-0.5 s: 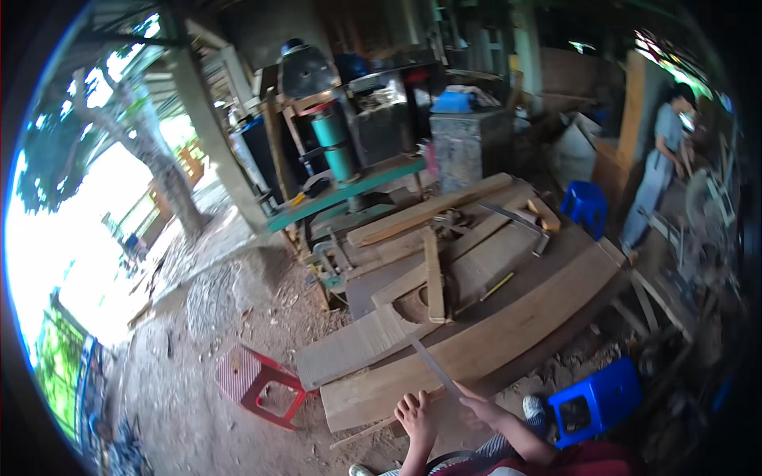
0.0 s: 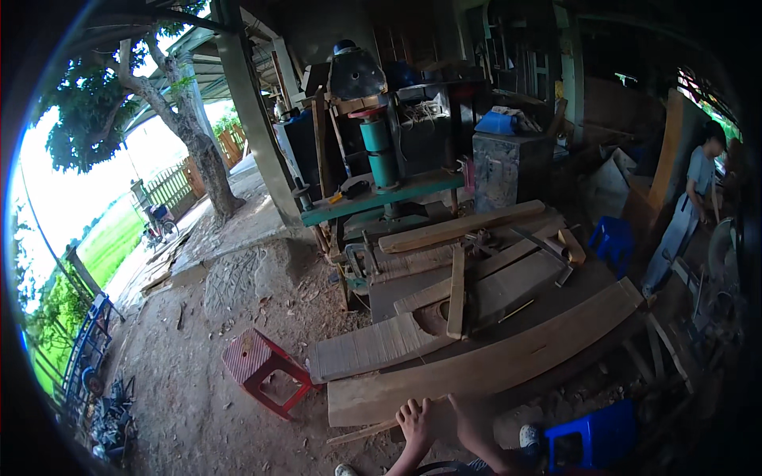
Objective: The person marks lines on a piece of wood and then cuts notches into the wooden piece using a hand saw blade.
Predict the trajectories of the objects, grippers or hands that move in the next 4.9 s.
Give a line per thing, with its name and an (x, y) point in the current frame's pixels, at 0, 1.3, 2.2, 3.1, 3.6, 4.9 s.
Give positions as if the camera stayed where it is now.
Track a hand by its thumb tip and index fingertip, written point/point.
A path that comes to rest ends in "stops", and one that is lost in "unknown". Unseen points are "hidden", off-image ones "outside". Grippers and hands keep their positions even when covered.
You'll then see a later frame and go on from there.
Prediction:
hand saw blade: hidden (440, 371) (444, 370) (452, 378) (453, 385) (473, 413)
narrow wooden strip with marked lines: (387, 425) (388, 419) (394, 409) stops
left hand: (428, 415)/(426, 405) (438, 409)/(436, 396) (434, 412)/(440, 396) (434, 411)/(440, 394) (443, 401)/(446, 389) (444, 396)/(443, 386)
right hand: (457, 415)/(453, 394) (464, 421)/(462, 401) (469, 420)/(466, 399) (470, 424)/(470, 402) (475, 429)/(474, 406) (500, 452)/(495, 433)

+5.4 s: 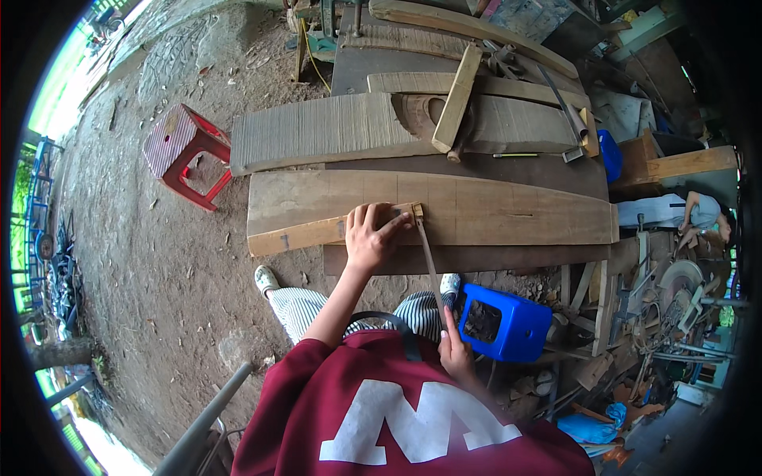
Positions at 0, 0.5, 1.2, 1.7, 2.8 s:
hand saw blade: (431, 268) (429, 272) (430, 258) (435, 251) (465, 213)
right hand: (444, 335)/(448, 310) (444, 338)/(446, 314) (452, 323)/(454, 301) (467, 314)/(492, 295) (459, 290)/(484, 269)

